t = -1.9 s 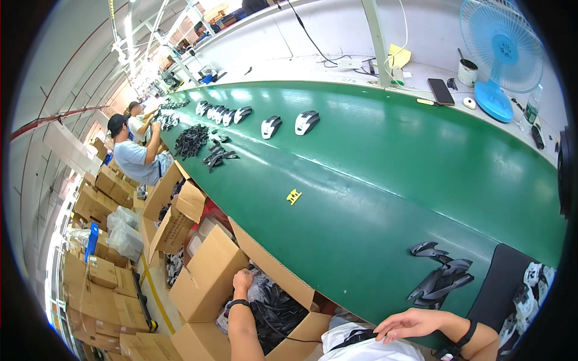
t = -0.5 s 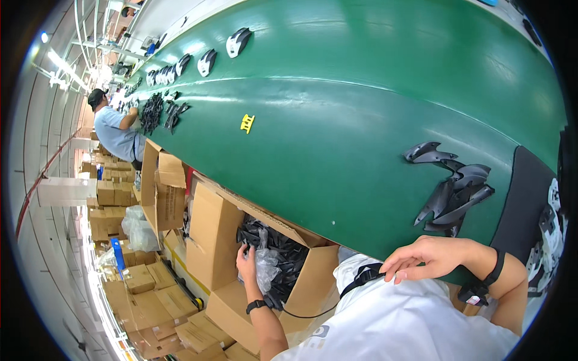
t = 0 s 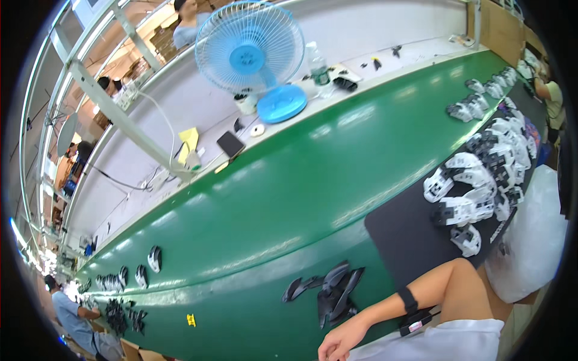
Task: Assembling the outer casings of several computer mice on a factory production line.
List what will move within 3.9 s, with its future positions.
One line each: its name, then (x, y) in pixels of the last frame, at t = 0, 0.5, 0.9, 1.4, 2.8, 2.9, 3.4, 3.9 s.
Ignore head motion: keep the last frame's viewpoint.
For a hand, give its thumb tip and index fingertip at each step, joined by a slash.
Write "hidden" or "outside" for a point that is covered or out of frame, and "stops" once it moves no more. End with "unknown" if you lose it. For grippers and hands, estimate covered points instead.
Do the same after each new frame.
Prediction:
crumpled wad of clear plastic bags: hidden hidden hidden hidden (288, 211) (303, 216) (266, 257) (299, 227)
left hand: (256, 347)/(250, 345) (248, 357)/(244, 355) (224, 356)/(222, 356) (203, 343)/(204, 345) (290, 219)/(261, 196) (299, 227)/(260, 189) (268, 287)/(271, 235) (200, 294)/(191, 260)
right hand: outside (327, 356)/(322, 360) (329, 356)/(324, 360) outside/(298, 358) (280, 194)/(278, 179) (300, 187)/(291, 176) (268, 279)/(269, 248) (291, 218)/(292, 214)

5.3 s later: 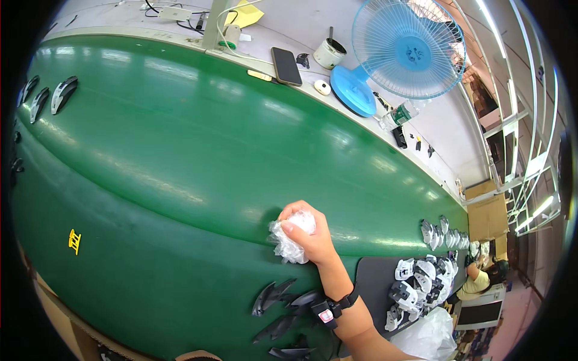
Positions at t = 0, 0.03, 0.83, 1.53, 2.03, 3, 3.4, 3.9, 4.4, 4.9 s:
crumpled wad of clear plastic bags: (293, 236) (291, 237) (315, 227) (297, 219) (297, 215) (334, 214) (333, 201) (334, 192) (336, 200) (332, 204)
small clear plastic bag: hidden hidden hidden hidden hidden hidden hidden (104, 306) (107, 336) (113, 335)
left hand: outside outside (332, 224)/(330, 198) (300, 223)/(303, 196) (293, 231)/(306, 209) (277, 183)/(273, 193) outside (115, 316)/(94, 306) (107, 339)/(108, 337) (132, 345)/(125, 349)
right hand: (284, 224)/(285, 218) (283, 224)/(284, 218) (299, 207)/(290, 199) (299, 211)/(284, 211) (288, 229)/(289, 232) (318, 224)/(330, 221) (317, 206)/(326, 199) (318, 194)/(325, 188) (319, 203)/(328, 198) (312, 209)/(321, 202)

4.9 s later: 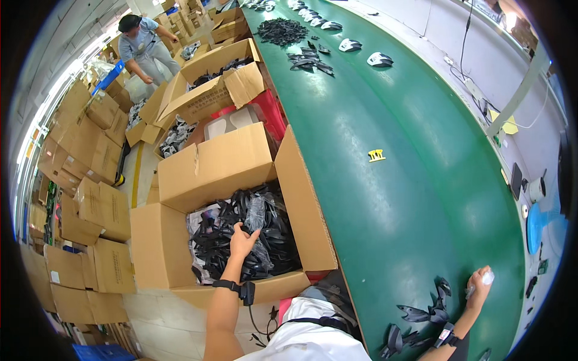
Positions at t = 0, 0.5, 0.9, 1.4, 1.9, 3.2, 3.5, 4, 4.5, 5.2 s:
crumpled wad of clear plastic bags: (484, 280) (471, 281) (468, 275) (468, 275) (471, 275) (470, 280) (463, 273) (465, 276) (478, 280) (479, 277)
small clear plastic bag: (256, 215) (257, 217) (255, 211) (253, 204) (247, 236) (246, 258) (248, 255) (252, 249) (255, 244) (260, 212)
left hand: (259, 234)/(243, 228) (255, 225)/(248, 228) (273, 211)/(265, 206) (247, 192)/(248, 196) (242, 209)/(243, 213) (247, 239)/(247, 236) (238, 246)/(235, 244) (249, 252)/(246, 248) (245, 245)/(240, 246) (246, 242)/(245, 242)
right hand: (475, 274)/(480, 275) (463, 275)/(468, 278) (458, 272)/(463, 274) (459, 272)/(464, 273) (462, 268)/(466, 272) (460, 275)/(464, 279) (453, 268)/(457, 272) (454, 271)/(457, 276) (470, 273)/(475, 276) (470, 270)/(474, 273)

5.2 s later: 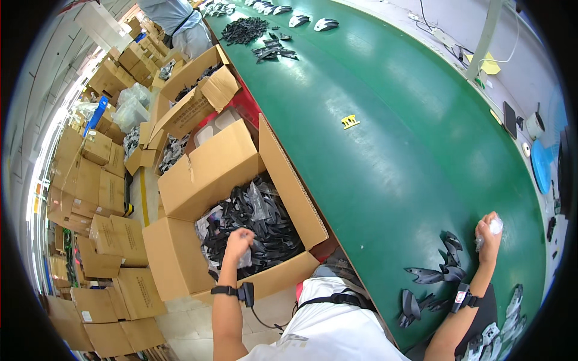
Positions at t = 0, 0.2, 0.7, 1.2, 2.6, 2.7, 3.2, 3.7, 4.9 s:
small clear plastic bag: (259, 204) (259, 204) (255, 207) (248, 216) (267, 205) (266, 208) (266, 210) (250, 214) (256, 206)
left hand: (252, 235)/(252, 236) (253, 197)/(241, 197) (253, 186)/(250, 191) (246, 198)/(244, 195) (269, 186)/(267, 184) (269, 191)/(265, 186) (268, 199)/(260, 194) (252, 195)/(249, 200) (253, 203)/(241, 204)
right hand: (482, 223)/(488, 226) (479, 227)/(486, 228) (474, 226)/(481, 228) (471, 226)/(477, 229) (483, 219)/(489, 220) (481, 218)/(487, 220) (476, 225)/(482, 230) (476, 222)/(481, 227) (474, 220)/(480, 225)

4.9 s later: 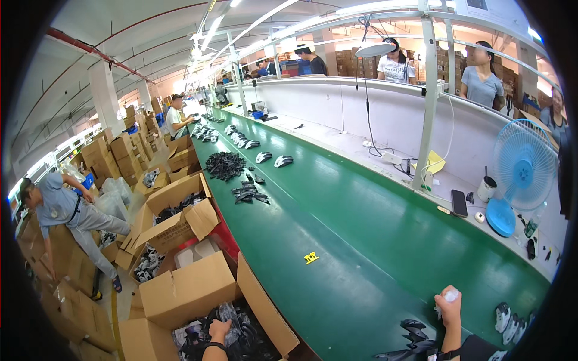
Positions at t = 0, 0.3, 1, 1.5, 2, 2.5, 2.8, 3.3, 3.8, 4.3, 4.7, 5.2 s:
crumpled wad of clear plastic bags: (449, 298) (449, 301) (447, 302) (425, 293) (420, 289) (448, 292) (385, 334) hidden hidden hidden hidden hidden
left hand: (229, 322)/(216, 323) (227, 332)/(222, 334) (245, 329)/(245, 332) (301, 292)/(301, 290) (273, 279)/(272, 277) (231, 332)/(236, 324) (350, 323)/(349, 311) outside (403, 334)/(411, 323) (386, 323)/(392, 316) (385, 340)/(393, 334) (352, 353)/(357, 349)
right hand: (436, 299)/(443, 300) (436, 302)/(444, 301) (431, 305)/(436, 307) (417, 297)/(421, 295) (413, 296)/(417, 293) (434, 297)/(439, 295) (370, 344)/(380, 314) unknown

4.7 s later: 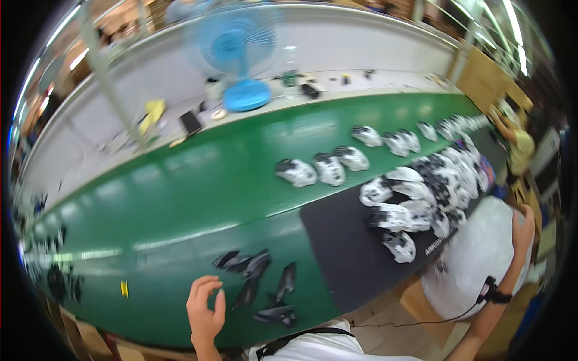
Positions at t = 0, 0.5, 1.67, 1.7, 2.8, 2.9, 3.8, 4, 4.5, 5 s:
black curved mouse casing piece: (226, 259) (226, 259) (231, 254) (231, 255) (263, 170) (266, 166) (273, 162) (272, 159) (243, 188) (248, 183)
white and black mouse body: (296, 171) (296, 171) (296, 171) (296, 171) (296, 171) (296, 171) (279, 186) (268, 186) (253, 229) (260, 267)
left hand: (219, 294)/(217, 286) (223, 322)/(219, 317) (225, 296)/(222, 293) (224, 295)/(220, 292) (274, 198)/(258, 174) (271, 196)/(254, 172) (278, 197)/(273, 170) (273, 191)/(260, 172) (240, 196)/(239, 192) (241, 246)/(233, 229)
right hand: (516, 214)/(523, 207) (276, 283)/(268, 283) (234, 262)/(226, 249) (233, 261)/(228, 250) (254, 184)/(248, 163) (259, 178)/(253, 157) (265, 172)/(262, 152) (262, 171)/(262, 150) (235, 196)/(234, 180) (238, 187)/(237, 171)

